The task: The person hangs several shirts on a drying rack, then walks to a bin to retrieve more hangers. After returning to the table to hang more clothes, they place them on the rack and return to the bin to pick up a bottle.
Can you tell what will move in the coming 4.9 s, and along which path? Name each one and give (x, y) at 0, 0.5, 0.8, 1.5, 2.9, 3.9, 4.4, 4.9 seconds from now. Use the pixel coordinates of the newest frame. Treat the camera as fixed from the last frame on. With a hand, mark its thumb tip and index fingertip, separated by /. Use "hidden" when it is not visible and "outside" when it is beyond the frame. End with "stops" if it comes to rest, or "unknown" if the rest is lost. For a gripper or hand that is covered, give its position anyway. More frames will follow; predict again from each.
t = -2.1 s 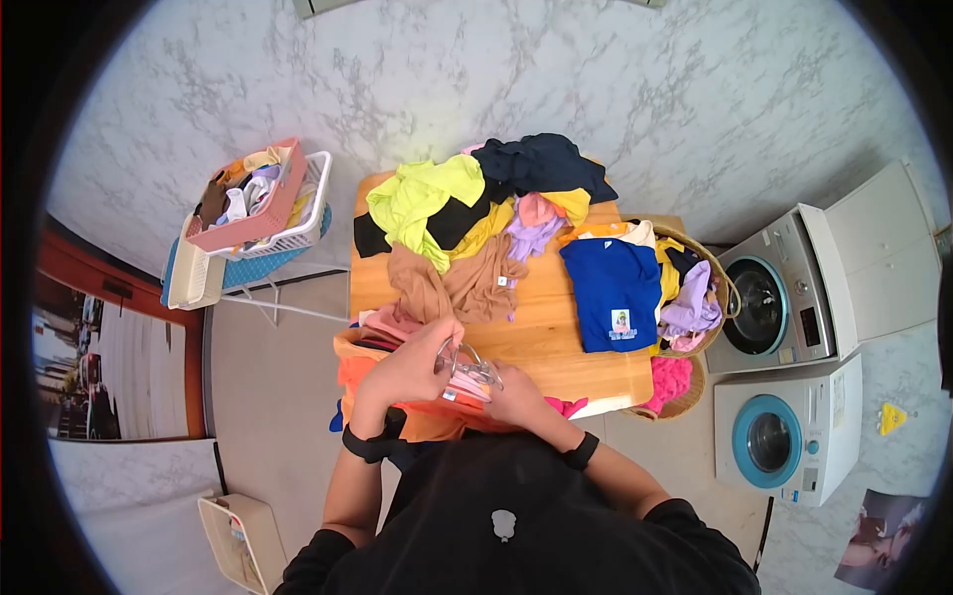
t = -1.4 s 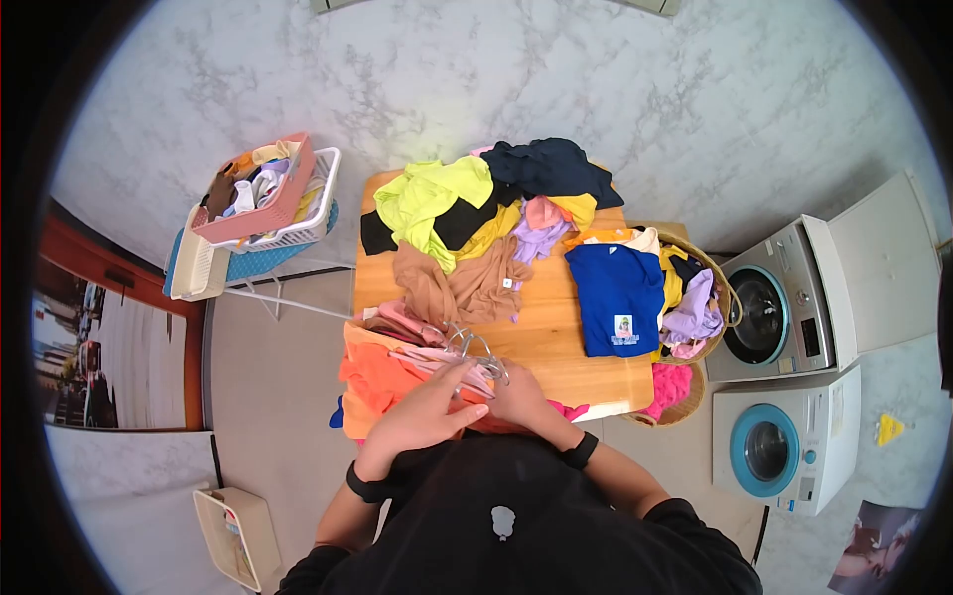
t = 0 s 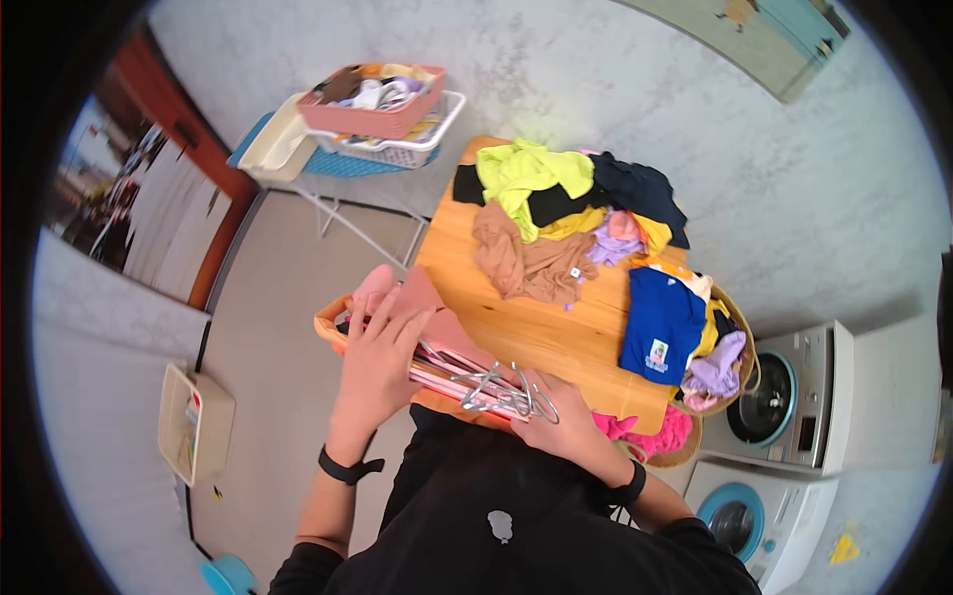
bunch of shirts on hangers: (454, 372) (468, 522) outside outside outside outside hidden hidden
light orange T-shirt: (329, 321) (367, 569) outside outside hidden hidden hidden hidden
hot pink T-shirt: (610, 425) (618, 454) (518, 533) outside outside hidden hidden hidden
left hand: (425, 364)/(428, 313) (449, 548)/(435, 542) outside outside outside outside unknown
right hand: (518, 412)/(519, 382) (547, 506)/(529, 497) (508, 572)/(480, 580) outside outside unknown

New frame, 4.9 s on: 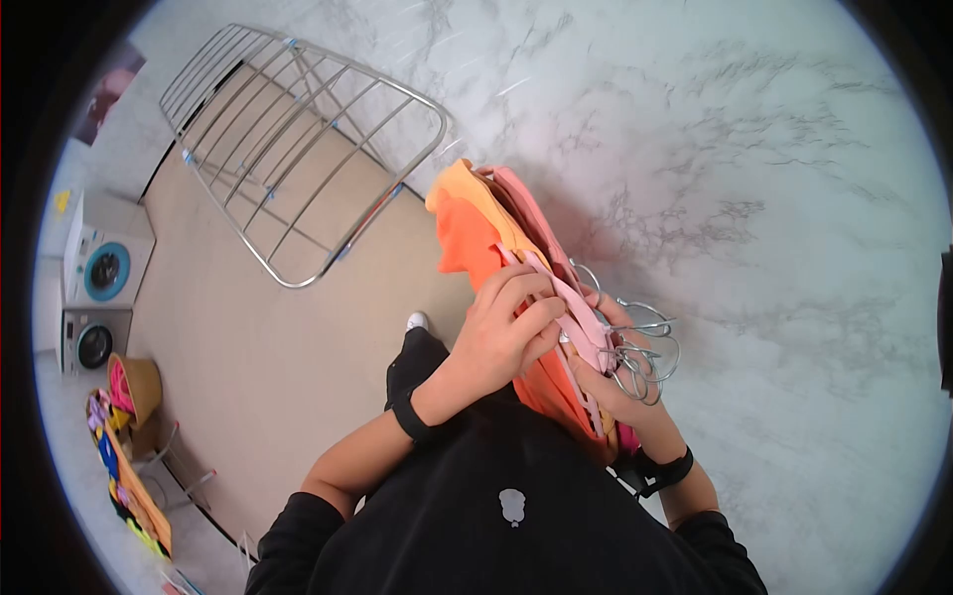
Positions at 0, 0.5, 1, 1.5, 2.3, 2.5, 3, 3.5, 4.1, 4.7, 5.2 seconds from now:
bunch of shirts on hangers: (558, 305) (556, 286) (568, 269) (577, 264) (561, 256) (554, 250) (546, 239) (547, 233) (563, 238) (537, 300) (520, 328)
bright orange T-shirt: (536, 379) (522, 343) (498, 320) (470, 293) (406, 261) (396, 266) (394, 269) (436, 203) (429, 194) stops
light orange T-shirt: (484, 208) (487, 237) (541, 278) (555, 271) (536, 264) (530, 259) (519, 244) (525, 232) (519, 218) (489, 296) (456, 357)
blue T-shirt: hidden hidden hidden hidden hidden hidden hidden hidden hidden (490, 246) (460, 293)
hot pink T-shirt: (625, 437) (654, 404) (653, 383) hidden hidden hidden hidden hidden hidden (621, 438) (604, 442)
left hand: (550, 320)/(559, 305) (545, 317)/(556, 311) (489, 276)/(430, 248) (401, 251)/(415, 241) (369, 261)/(354, 275) (363, 270)/(347, 283) (349, 240)/(364, 242) (413, 170)/(423, 172) (580, 286)/(589, 248) (595, 375)/(562, 342) (536, 386)/(501, 375)
right hand: (576, 359)/(586, 300) (590, 345)/(587, 290) (605, 313)/(608, 268) (617, 304)/(625, 266) (605, 297)/(610, 258) (600, 293)/(603, 257) (592, 290)/(597, 256) (594, 289)/(600, 252) (588, 312)/(600, 277) (579, 368)/(580, 323) (562, 358)/(558, 344)

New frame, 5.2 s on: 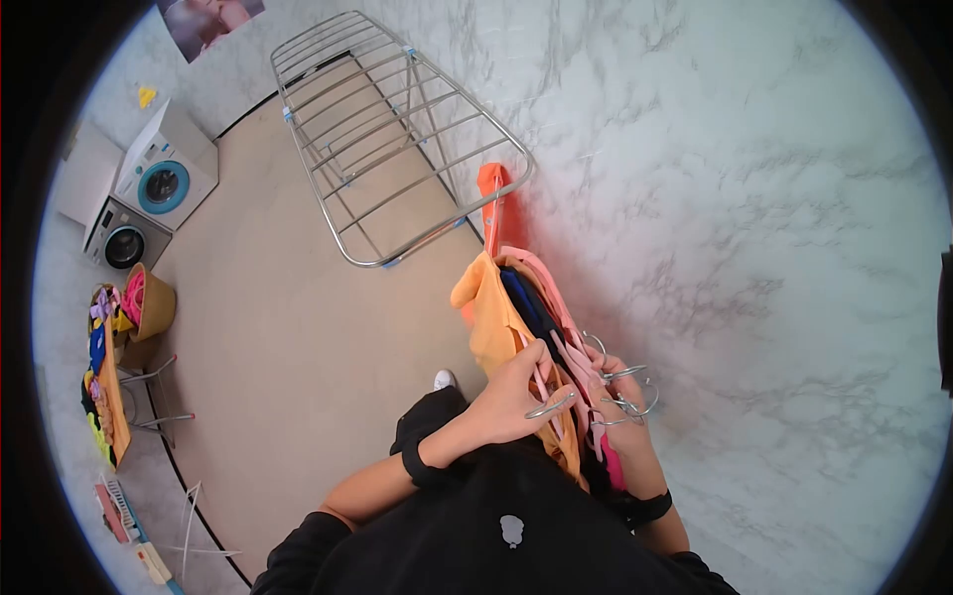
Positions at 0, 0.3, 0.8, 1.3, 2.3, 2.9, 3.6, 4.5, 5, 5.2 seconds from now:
bunch of shirts on hangers: (563, 345) (547, 352) (533, 360) (539, 367) (525, 389) (490, 441) (285, 472) (235, 334) (243, 244) (240, 239)
light orange T-shirt: (506, 350) (474, 356) (418, 347) (393, 306) (404, 271) stops
blue T-shirt: (521, 302) (517, 329) (503, 359) (511, 362) (500, 381) (443, 434) (285, 469) (182, 381) (198, 262) (227, 249)
black T-shirt: (539, 309) (531, 297) (518, 312) (535, 319) (514, 348) (445, 413) (239, 453) (228, 351) (235, 248) (232, 237)
hot pink T-shirt: (612, 464) (598, 456) hidden hidden hidden (575, 527) (374, 529) (269, 385) (257, 323) hidden
left hand: (568, 393)/(539, 376) (467, 343)/(462, 347) (366, 266)/(373, 282) (382, 277)/(381, 272) (491, 385)/(492, 352) (511, 493)/(510, 474) (339, 480)/(332, 469) (140, 353)/(160, 353) (193, 205)/(194, 228) (239, 195)/(233, 210)
right hand: (593, 379)/(592, 367) (592, 369)/(588, 367) (586, 383)/(577, 388) (589, 404)/(580, 407) (567, 433)/(561, 438) (534, 456)/(522, 445) (313, 496)/(303, 472) (255, 342)/(249, 319) (256, 280)/(255, 264) (247, 286)/(248, 271)

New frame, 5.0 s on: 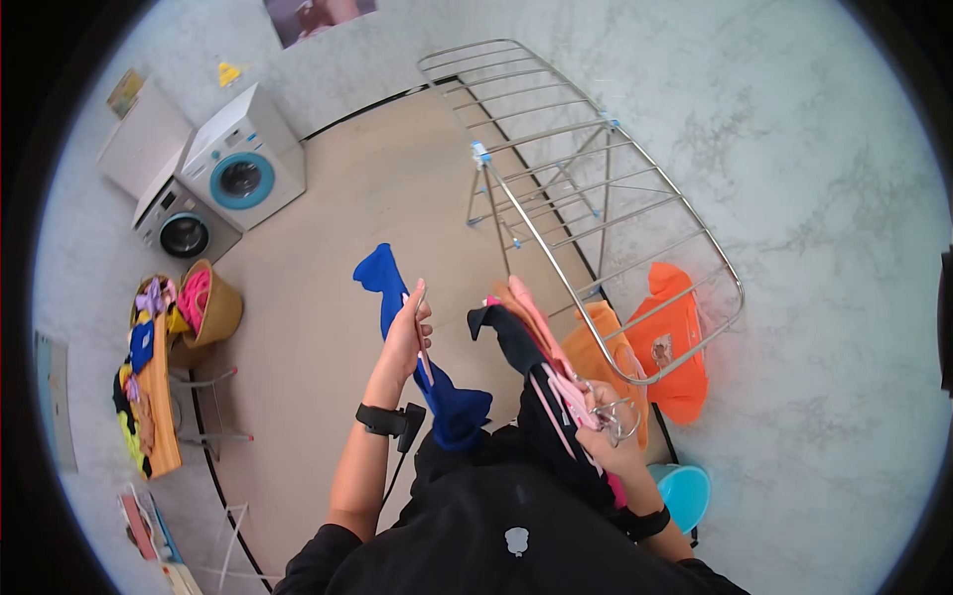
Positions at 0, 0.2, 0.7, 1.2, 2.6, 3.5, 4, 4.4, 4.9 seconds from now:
bunch of shirts on hangers: (551, 379) (548, 372) (552, 392) (538, 419) (549, 418) (554, 394) (562, 466) (583, 485) (580, 503)
blue T-shirt: (424, 364) (443, 346) (514, 316) (542, 296) (544, 282) stops
black T-shirt: (533, 379) (525, 368) (537, 377) (539, 400) (548, 393) (529, 368) (531, 423) (534, 418) (549, 376)
hot pink T-shirt: (615, 486) hidden hidden hidden hidden (493, 511) (556, 461) (574, 483) (574, 496)
left hand: (420, 282)/(415, 314) (470, 275)/(461, 294) (550, 273)/(554, 280) (551, 263)/(555, 274) (537, 346)/(544, 339) (541, 466)/(534, 469) (561, 405)/(539, 416) (584, 329)/(562, 333) (595, 322)/(582, 328)
right hand: (586, 432)/(591, 416) (580, 440)/(586, 426) (533, 470)/(548, 460) (507, 485)/(522, 484) (530, 470)/(550, 461) (517, 448)/(551, 440) (592, 492)/(580, 482) (610, 525)/(597, 512) (598, 539)/(586, 527)

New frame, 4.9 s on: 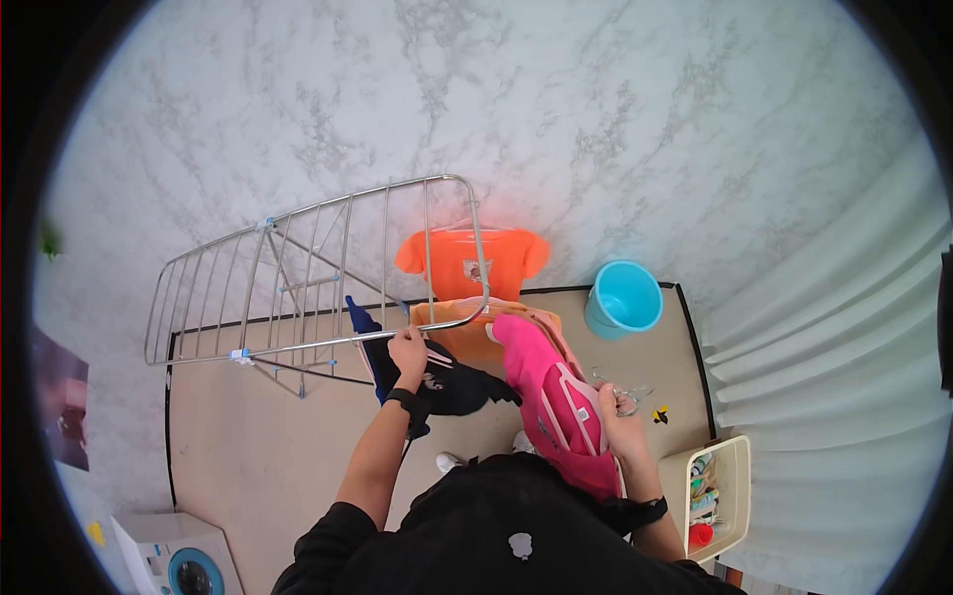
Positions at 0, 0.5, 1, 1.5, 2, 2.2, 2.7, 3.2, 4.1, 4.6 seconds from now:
bunch of shirts on hangers: (563, 394) (559, 397) (591, 397) (455, 576) outside (251, 590) (161, 505) (131, 458) (124, 371) (133, 354)
black T-shirt: (451, 384) (407, 345) stops
hot pink T-shirt: (554, 399) (552, 398) (590, 420) (501, 534) (333, 576) (303, 572) (215, 512) (174, 458) (138, 398) (152, 338)
cream T-shirt: hidden hidden (482, 385) (358, 576) outside outside hidden hidden hidden hidden
left hand: (413, 325)/(415, 338) (449, 382)/(452, 382) (458, 408)/(434, 381) (395, 516)/(389, 500) outside outside/(264, 588) (195, 506)/(169, 497) (144, 469)/(135, 465) (112, 364)/(116, 371) (140, 317)/(138, 321)
right hand: (605, 386)/(591, 395) (636, 383)/(615, 397) (795, 342)/(752, 412) (615, 564)/(613, 564) (279, 588)/outside (237, 557)/(260, 574) (164, 500)/(167, 497) (129, 456)/(129, 454) (131, 376)/(129, 375) (131, 365)/(129, 365)

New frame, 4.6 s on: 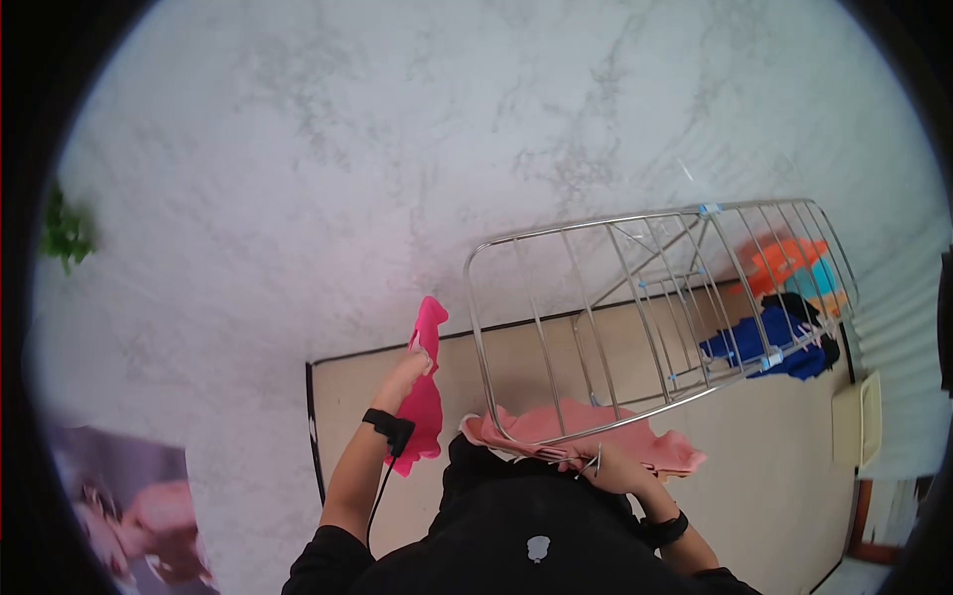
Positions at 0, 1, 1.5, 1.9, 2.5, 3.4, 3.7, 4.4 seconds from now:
bunch of shirts on hangers: (573, 439) (487, 455) (489, 467) (495, 468) (486, 452) (468, 420) (467, 444) (490, 514)
hot pink T-shirt: (421, 390) (467, 325) (459, 336) (471, 327) (487, 329) stops
cream T-shirt: hidden hidden hidden hidden hidden (435, 396) (441, 422) (468, 392)
left hand: (428, 357)/(427, 365) (457, 297)/(466, 295) (468, 285)/(470, 287) (472, 269)/(480, 284) (460, 392)/(467, 393) (466, 408)/(473, 411) (456, 406)/(461, 405) (465, 363)/(472, 354)
right hand: (577, 464)/(582, 466) (491, 505)/(490, 509) (499, 521)/(493, 513) (496, 510)/(496, 514) (483, 478)/(475, 473) (482, 423)/(471, 420) (489, 468)/(485, 460) (492, 523)/(510, 508)

